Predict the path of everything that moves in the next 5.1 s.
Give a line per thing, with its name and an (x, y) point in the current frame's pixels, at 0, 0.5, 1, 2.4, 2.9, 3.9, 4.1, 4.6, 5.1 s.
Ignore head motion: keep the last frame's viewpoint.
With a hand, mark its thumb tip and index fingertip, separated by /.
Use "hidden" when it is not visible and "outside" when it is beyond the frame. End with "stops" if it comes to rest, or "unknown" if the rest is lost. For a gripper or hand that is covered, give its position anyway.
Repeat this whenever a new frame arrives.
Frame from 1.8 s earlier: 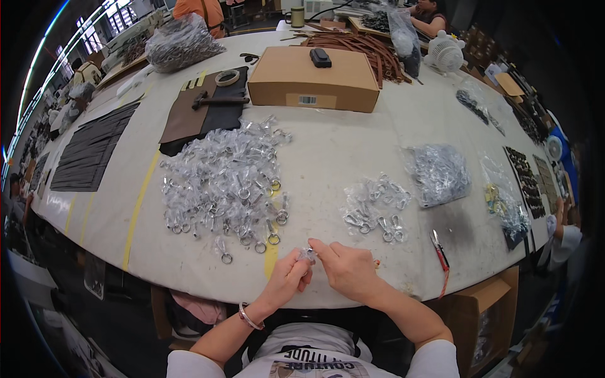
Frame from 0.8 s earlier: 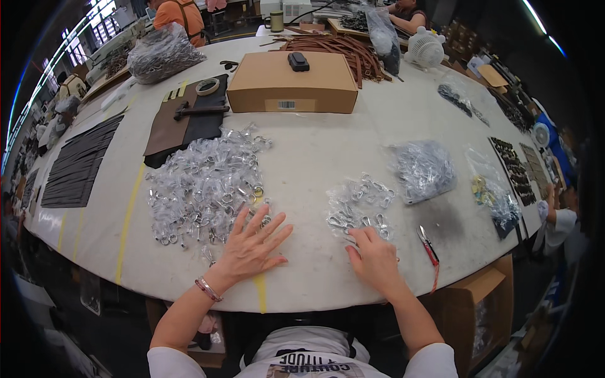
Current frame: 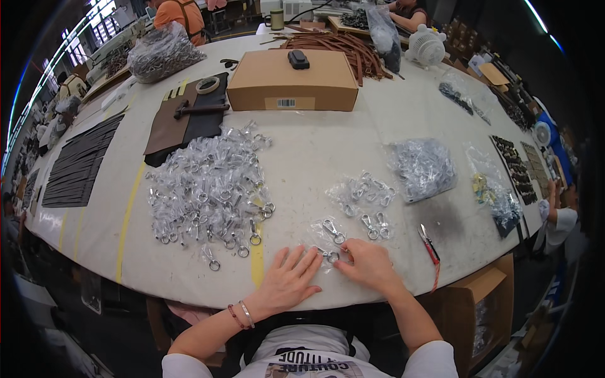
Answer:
wooden-handled awl with orange cord: hidden (339, 251) hidden (342, 264) (323, 267) (305, 257) (302, 255) (306, 255) (348, 237)
silver swivel clasp: (329, 255) (305, 253) (280, 250) (300, 254) (293, 257) (292, 255) (288, 253) (284, 248) hidden
silver swivel clasp: (333, 232) (333, 232) (333, 232) (333, 232) (333, 232) (333, 232) (333, 232) (333, 232) (322, 238)
small clear plastic bag: (323, 257) (317, 257) (233, 248) (279, 251) (285, 254) (288, 259) (284, 256) (279, 251) hidden
small clear plastic bag: (327, 230) (327, 230) (327, 230) (327, 230) (327, 230) (327, 230) (327, 230) (327, 230) (318, 241)
left hand: (316, 289)/(320, 258) (309, 267)/(313, 251) (220, 243)/(225, 243) (262, 251)/(279, 245) (282, 258)/(295, 249) (291, 261)/(294, 256) (289, 261)/(294, 257) (283, 253)/(282, 246) (295, 257)/(290, 240)
right hand: (341, 259)/(344, 248) (325, 256)/(325, 262) (283, 251)/(281, 240) (313, 262)/(322, 261) (298, 275)/(304, 273) (304, 261)/(290, 245) (314, 256)/(303, 236) (308, 258)/(305, 240) (333, 248)/(334, 241)

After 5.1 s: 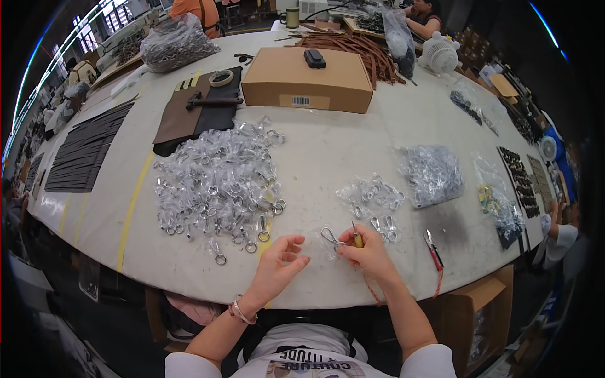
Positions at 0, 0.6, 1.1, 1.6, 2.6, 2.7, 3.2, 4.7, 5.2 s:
wooden-handled awl with orange cord: (357, 238) (343, 248) (346, 244) (313, 261) (340, 280) (330, 295) (335, 302) hidden (361, 253)
silver swivel clasp: (332, 238) (319, 251) (319, 267) (316, 263) (310, 256) (307, 261) (301, 269) hidden hidden
silver swivel clasp: (377, 230) (377, 230) (377, 230) (377, 230) (377, 230) (377, 230) (377, 230) (356, 245) (346, 242)
small clear plastic bag: (328, 241) (318, 254) (318, 242) (272, 247) (292, 252) (290, 255) (293, 266) hidden hidden
left hand: (304, 255)/(300, 238) (310, 260)/(312, 251) (309, 249)/(313, 242) (264, 240)/(267, 240) (290, 252)/(300, 254) (296, 257)/(307, 260) (301, 261)/(306, 263) (300, 250)/(301, 234) (326, 269)/(343, 245)
right hand: (342, 249)/(343, 241) (330, 253)/(331, 252) (329, 244)/(327, 239) (311, 266)/(309, 256) (321, 268)/(326, 265) (321, 272)/(325, 275) (323, 280)/(319, 268) (365, 259)/(371, 243) (358, 256)/(363, 252)

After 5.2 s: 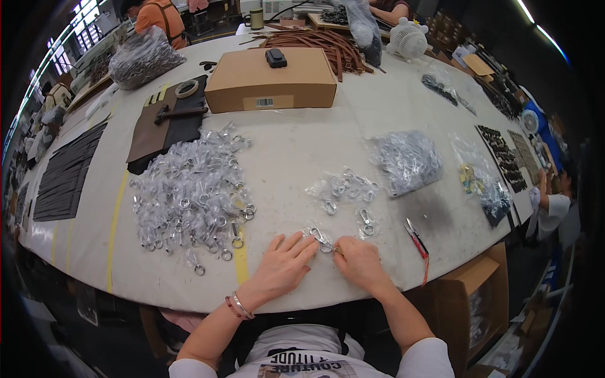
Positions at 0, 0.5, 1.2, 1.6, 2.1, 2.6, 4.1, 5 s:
wooden-handled awl with orange cord: (338, 249) (345, 243) (356, 233) (321, 221) hidden hidden (321, 236) (303, 234)
silver swivel clasp: (320, 240) (312, 238) (315, 240) (310, 248) stops
silver swivel clasp: (366, 222) (365, 222) (341, 234) (319, 246) (327, 251) stops
silver swivel clasp: (329, 203) (329, 203) (329, 203) (329, 207) (328, 211) (322, 218) (289, 247) (289, 260)
small clear plastic bag: (317, 236) (305, 246) (287, 250) (279, 251) (257, 255) (265, 259) (267, 264) (271, 259)
left hand: (305, 269)/(318, 244) (305, 254)/(309, 245) (295, 253)/(293, 247) (292, 256)/(288, 242) (273, 250)/(274, 260) (274, 249)/(280, 246) (276, 253)/(283, 248) (279, 252)/(278, 234)
right hand: (335, 253)/(340, 248) (362, 236)/(366, 229) (349, 240)/(351, 242) (318, 233)/(323, 229) (338, 225)/(341, 221) (324, 228)/(330, 218) (302, 240)/(304, 241) (286, 242)/(292, 241)

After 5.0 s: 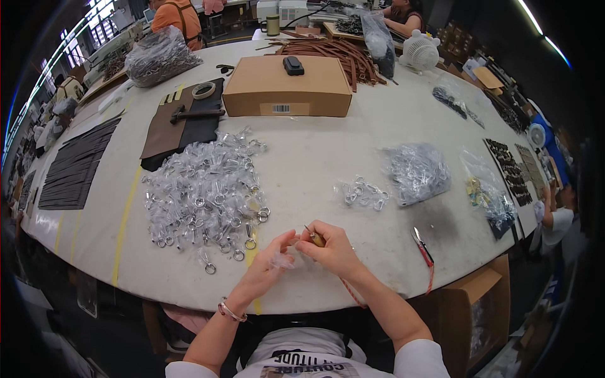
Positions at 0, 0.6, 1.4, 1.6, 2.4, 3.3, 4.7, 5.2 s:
wooden-handled awl with orange cord: (316, 238) (343, 227) (371, 215) (373, 210) (355, 211) (316, 232) (320, 254) (334, 276)
silver swivel clasp: hidden (374, 196) (337, 227) (337, 227) (337, 227) hidden hidden hidden
silver swivel clasp: hidden hidden (359, 238) (358, 235) (342, 238) hidden hidden hidden
small clear plastic bag: (283, 261) (267, 232) (253, 257) (255, 256) (260, 253) (278, 258) (253, 268) (271, 270)
left hand: (291, 255)/(291, 237) (273, 232)/(271, 229) (255, 250)/(253, 245) (265, 252)/(264, 244) (285, 261)/(277, 254) (288, 253)/(285, 241) (249, 250)/(253, 253) (271, 253)/(278, 256)
right hand: (299, 245)/(305, 244) (381, 206)/(386, 198) (363, 223)/(368, 221) (364, 218)/(367, 216) (351, 220)/(355, 220) (300, 240)/(303, 244) (306, 262)/(305, 254) (306, 274)/(312, 271)

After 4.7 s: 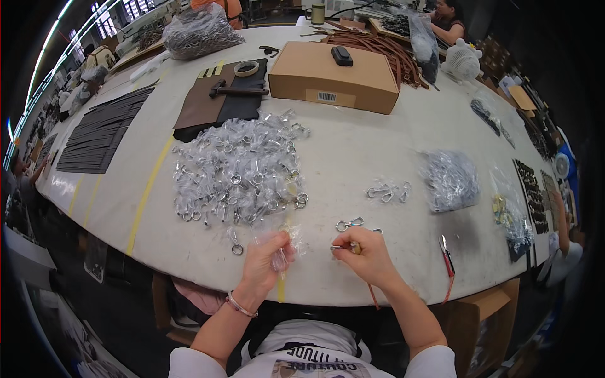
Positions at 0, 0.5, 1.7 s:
wooden-handled awl with orange cord: (354, 248) (366, 271) (358, 254)
silver swivel clasp: (337, 248) (331, 254) (331, 261)
small clear plastic bag: (285, 253) (303, 258) (309, 262)
left hand: (283, 235)/(286, 238) (306, 240)/(312, 244) (326, 253)/(330, 254)
right hand: (338, 254)/(338, 246) (338, 266)/(346, 264) (337, 257)/(338, 258)

